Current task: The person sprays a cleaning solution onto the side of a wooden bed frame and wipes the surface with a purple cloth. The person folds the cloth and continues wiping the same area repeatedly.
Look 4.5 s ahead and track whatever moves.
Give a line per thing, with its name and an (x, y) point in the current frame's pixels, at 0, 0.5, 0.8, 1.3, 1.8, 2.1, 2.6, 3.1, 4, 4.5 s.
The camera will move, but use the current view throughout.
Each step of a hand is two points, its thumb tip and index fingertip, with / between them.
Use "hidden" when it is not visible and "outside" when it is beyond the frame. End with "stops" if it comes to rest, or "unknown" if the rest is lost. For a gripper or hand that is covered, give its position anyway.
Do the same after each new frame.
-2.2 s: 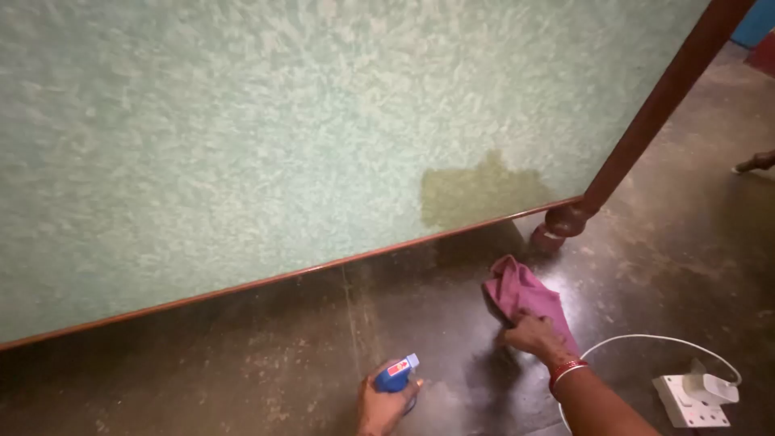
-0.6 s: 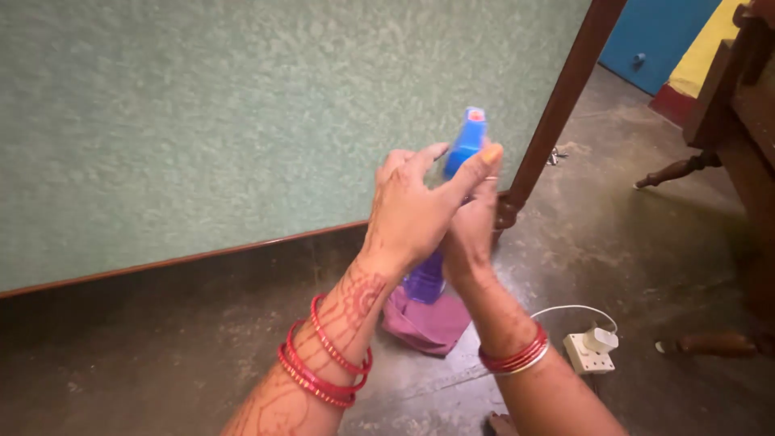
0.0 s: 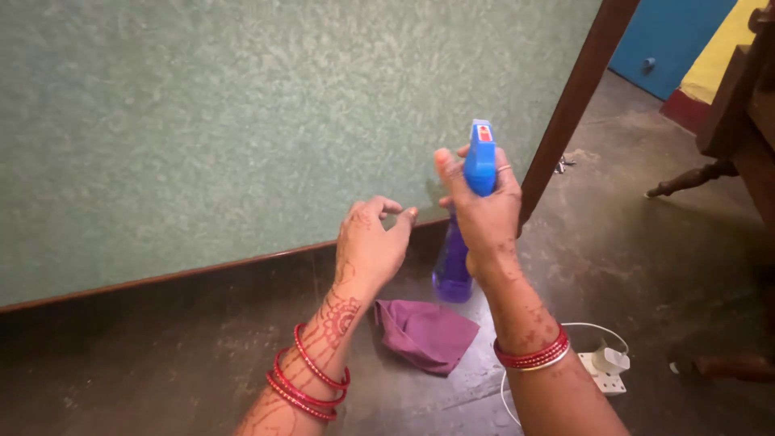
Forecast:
spray bottle with blue nozzle: (466, 216) (492, 218) (502, 209) (507, 209) (507, 213) (511, 215) (517, 214) (513, 215) (512, 223) (516, 222)
left hand: (412, 212)/(396, 211) (432, 209)/(416, 206) (438, 204)/(423, 201) (432, 198)/(419, 195) (437, 199)/(425, 195) (437, 202)/(423, 197) (437, 205)/(421, 200) stops
right hand: (441, 159)/(461, 158) (474, 172)/(490, 171) (485, 167)/(503, 162) (489, 169)/(515, 143) (495, 156)/(505, 162) (498, 164)/(513, 156) (510, 172)/(523, 148) (496, 166)/(523, 154) (510, 160)/(521, 160) (518, 145)/(522, 158)

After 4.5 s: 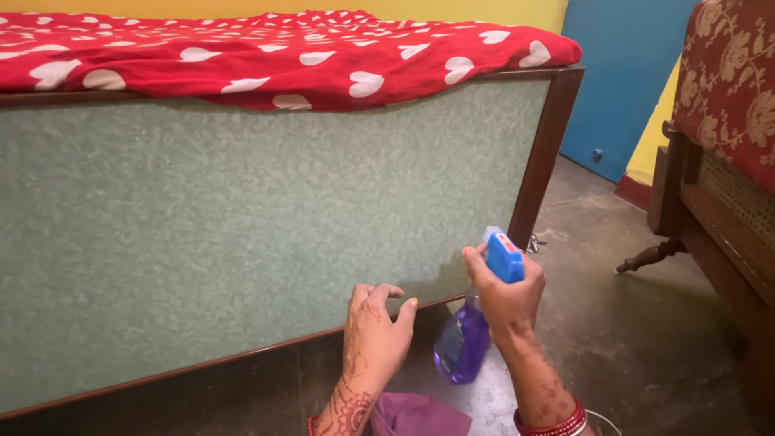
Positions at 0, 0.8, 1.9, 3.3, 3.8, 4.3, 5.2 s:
spray bottle with blue nozzle: (476, 312) (495, 322) (452, 319) (462, 371) (493, 369) (519, 376) (528, 408)
purple cloth: (419, 418) (419, 418) (419, 418) (419, 418) (419, 418) (445, 355) (463, 321)
left hand: (411, 302)/(398, 294) (413, 303)/(399, 296) (405, 299)/(392, 292) (411, 295)/(402, 292) (421, 338)/(411, 336) (416, 381)/(389, 362) (440, 342)/(440, 323)
right hand: (470, 247)/(475, 257) (487, 252)/(501, 268) (424, 274)/(439, 275) (437, 317)/(455, 326) (477, 323)/(492, 322) (507, 327)/(522, 328) (504, 346)/(544, 317)

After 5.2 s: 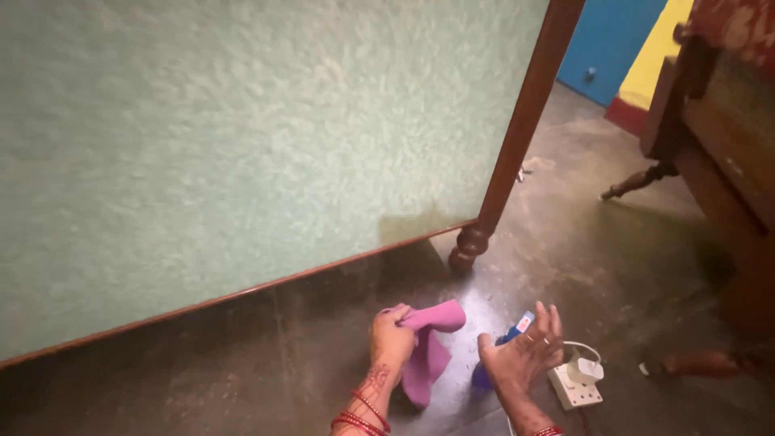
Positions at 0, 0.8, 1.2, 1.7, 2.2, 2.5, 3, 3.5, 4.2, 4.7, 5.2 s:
purple cloth: (426, 346) (419, 392) outside outside outside outside outside outside outside outside outside
left hand: (410, 329)/(410, 304) (377, 294)/(354, 277) (362, 375)/(338, 384) (275, 337)/(272, 366) (324, 411)/(306, 397) (235, 294)/(272, 296) (238, 377)/(294, 309) (46, 392)/(42, 331) outside/(100, 346) (143, 385)/(111, 324) outside
right hand: (487, 334)/(539, 303) (418, 292)/(417, 263) (371, 393)/(327, 306) (380, 419)/(387, 387) (351, 368)/(344, 341) (327, 384)/(332, 332) (323, 360)/(308, 345) (325, 325)/(328, 291) (230, 368)/(227, 328) (140, 423)/(141, 347) outside/(306, 372)

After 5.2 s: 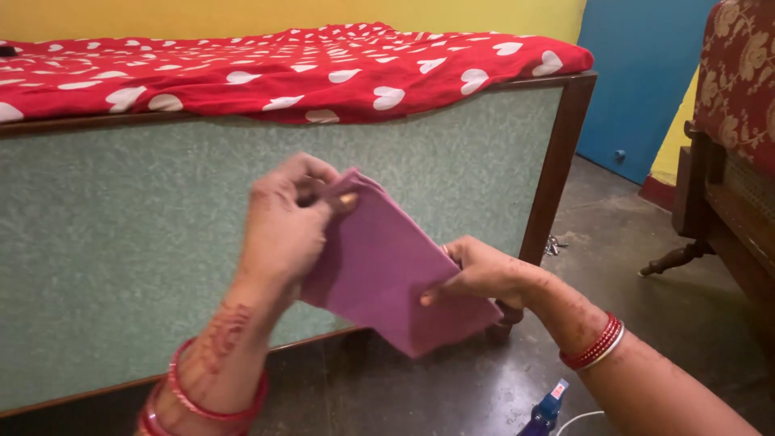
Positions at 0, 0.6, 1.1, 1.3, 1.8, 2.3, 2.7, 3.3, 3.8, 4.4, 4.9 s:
purple cloth: (390, 266) (375, 254) (406, 251) (402, 255) (391, 266) (383, 258) (380, 229) (397, 260) (394, 215) (414, 202) (445, 184)
left hand: (353, 199)/(343, 191) (274, 208)/(262, 210) (379, 203)/(366, 207) (389, 201)/(382, 206) (366, 225)/(380, 210) (357, 222)/(363, 217) (343, 206)/(345, 198) (393, 234)/(397, 214) (378, 185)/(378, 181) (391, 200)/(383, 208) (423, 167)/(413, 169)
right hand: (427, 303)/(418, 284) (458, 206)/(453, 205) (411, 193)/(409, 191) (401, 196)/(396, 197) (391, 221)/(381, 193) (403, 236)/(401, 211) (422, 209)/(410, 201) (405, 230)/(396, 208) (420, 201)/(424, 176) (434, 171)/(446, 143) (471, 150)/(487, 144)

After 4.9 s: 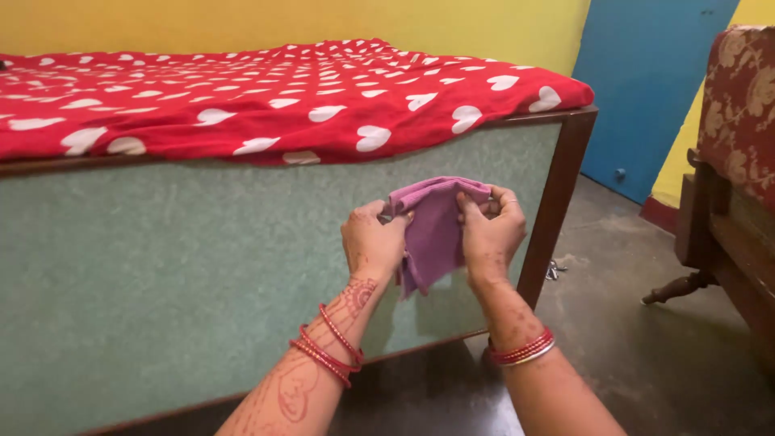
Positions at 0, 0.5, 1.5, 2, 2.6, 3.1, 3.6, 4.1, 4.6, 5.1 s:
purple cloth: (434, 230) (415, 195) (395, 177) (427, 178) (480, 176) (434, 186) (371, 192) (396, 187) (449, 179) (492, 174)
left hand: (410, 213)/(400, 214) (386, 187)/(380, 190) (362, 208)/(354, 172) (409, 204)/(404, 172) (458, 192)/(464, 160) (401, 204)/(405, 171) (355, 220)/(339, 187) (386, 213)/(370, 178) (427, 222)/(432, 183) (366, 198)/(325, 179)
right hand: (461, 194)/(477, 187) (401, 198)/(436, 159) (358, 189)/(374, 155) (408, 189)/(419, 155) (462, 174)/(485, 147) (406, 189)/(428, 154) (347, 204)/(353, 167) (374, 195)/(380, 160) (432, 187)/(445, 153) (483, 158)/(516, 143)

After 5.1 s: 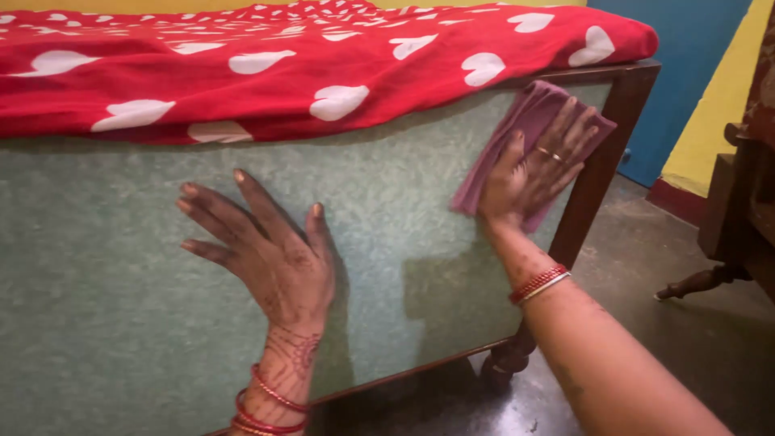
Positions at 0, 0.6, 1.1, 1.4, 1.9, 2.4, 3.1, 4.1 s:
purple cloth: (530, 157) (372, 186) (407, 187) (485, 176) (521, 157) (350, 187) (453, 175) (481, 185)
left hand: (319, 204)/(235, 173) (297, 219)/(235, 176) (292, 217)/(252, 176) (289, 216)/(243, 175) (291, 216)/(243, 175) (294, 224)/(246, 177) (296, 222)/(243, 180) (329, 232)/(232, 180)
right hand: (517, 132)/(574, 106) (326, 182)/(371, 124) (366, 205)/(377, 145) (449, 181)/(486, 124) (518, 131)/(574, 118) (302, 186)/(337, 124) (410, 198)/(422, 138) (445, 172)/(503, 129)

